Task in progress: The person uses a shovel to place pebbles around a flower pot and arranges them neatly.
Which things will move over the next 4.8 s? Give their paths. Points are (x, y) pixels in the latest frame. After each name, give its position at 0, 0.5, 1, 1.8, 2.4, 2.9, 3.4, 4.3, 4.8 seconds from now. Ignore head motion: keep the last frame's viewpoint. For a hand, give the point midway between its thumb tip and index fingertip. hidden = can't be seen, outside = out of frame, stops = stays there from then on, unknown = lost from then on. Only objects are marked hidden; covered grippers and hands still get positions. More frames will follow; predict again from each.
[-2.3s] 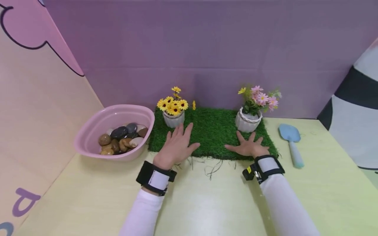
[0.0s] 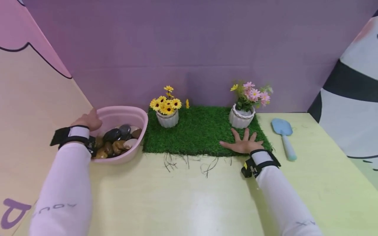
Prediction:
pink plastic basin of pebbles: hidden hidden hidden (113, 141) (112, 144) (111, 146) (113, 150) (116, 156) (118, 161)

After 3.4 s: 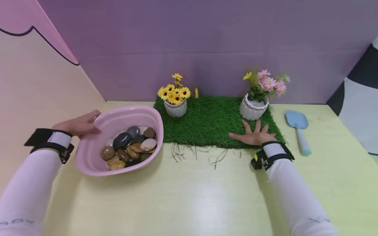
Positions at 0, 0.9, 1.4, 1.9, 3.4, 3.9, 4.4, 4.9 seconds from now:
pink plastic basin of pebbles: (120, 140) (124, 147) (127, 151) (131, 157) (155, 169) (162, 171) (167, 170) (175, 167)
left hand: (103, 126) (111, 125) (115, 127) (120, 129) (137, 140) (141, 141) (145, 141) (153, 137)

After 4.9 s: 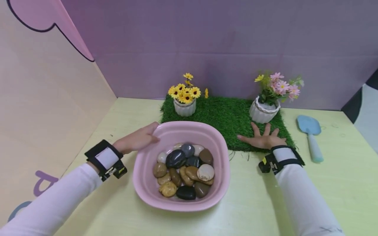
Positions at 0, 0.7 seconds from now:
pink plastic basin of pebbles: (182, 166) (190, 163)

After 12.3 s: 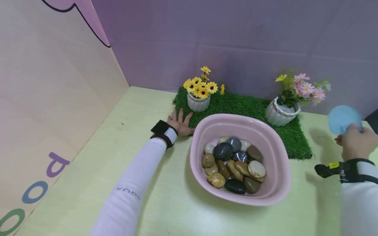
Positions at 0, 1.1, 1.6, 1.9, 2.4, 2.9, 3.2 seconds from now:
light blue toy shovel: (347, 130) hidden (298, 97) (286, 98) (273, 100) (270, 99) hidden

